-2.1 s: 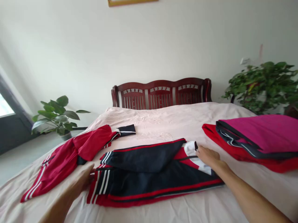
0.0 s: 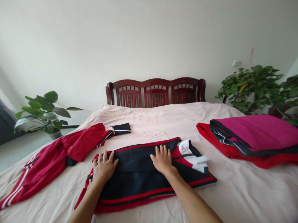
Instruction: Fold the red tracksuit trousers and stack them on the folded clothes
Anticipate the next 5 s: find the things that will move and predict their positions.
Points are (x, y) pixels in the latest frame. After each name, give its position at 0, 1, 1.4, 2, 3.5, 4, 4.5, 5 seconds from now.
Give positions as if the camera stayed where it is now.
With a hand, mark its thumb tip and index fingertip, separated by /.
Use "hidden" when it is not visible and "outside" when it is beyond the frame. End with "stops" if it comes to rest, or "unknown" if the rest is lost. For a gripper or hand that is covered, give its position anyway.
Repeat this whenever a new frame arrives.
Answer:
red and navy tracksuit top with white collar: (144, 175) (144, 175) (144, 175) (144, 175) (150, 173) (164, 171) (168, 169) (168, 165)
left hand: (116, 159)/(113, 152) (116, 159)/(113, 152) (116, 159)/(113, 151) (117, 158)/(113, 151) (103, 163)/(103, 168) (131, 145)/(127, 139) (157, 156)/(155, 148) (164, 192)/(164, 171)
right hand: (152, 155)/(157, 146) (169, 142)/(174, 137) (174, 169)/(174, 157) (196, 166)/(193, 155) (119, 167)/(122, 157) (134, 141)/(120, 145) (155, 150)/(152, 152) (166, 152)/(162, 145)

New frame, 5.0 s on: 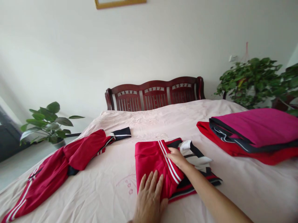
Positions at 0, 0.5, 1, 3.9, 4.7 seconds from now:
red and navy tracksuit top with white collar: (168, 168) (169, 170) (168, 170) (161, 172) (159, 180)
left hand: (166, 197)/(164, 175) (129, 155)/(128, 152) (138, 143)/(137, 145) (166, 179)/(164, 163) (186, 208)/(178, 180)
right hand: (166, 154)/(162, 147) outside/(137, 202) (143, 206)/(141, 205) (170, 152)/(169, 150) (136, 156)/(134, 152)

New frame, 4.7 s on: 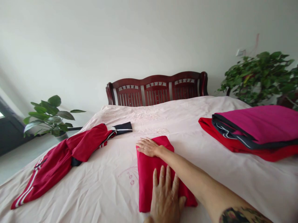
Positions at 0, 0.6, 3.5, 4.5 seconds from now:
red and navy tracksuit top with white collar: (161, 172) (163, 175) (271, 111) (257, 116)
left hand: (186, 199)/(179, 173) (143, 160)/(137, 156) unknown
right hand: (138, 150)/(135, 145) (172, 152)/(172, 150) (237, 120)/(240, 113) (171, 166)/(169, 157)

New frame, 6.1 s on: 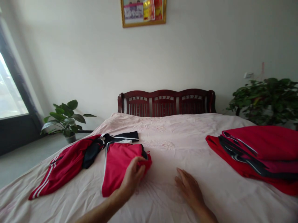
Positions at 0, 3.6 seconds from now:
red tracksuit jacket with navy sleeves: (123, 166) (159, 191)
left hand: (141, 165)/(142, 161) (121, 172)/(114, 175)
right hand: (178, 178)/(176, 169) (165, 166)/(161, 159)

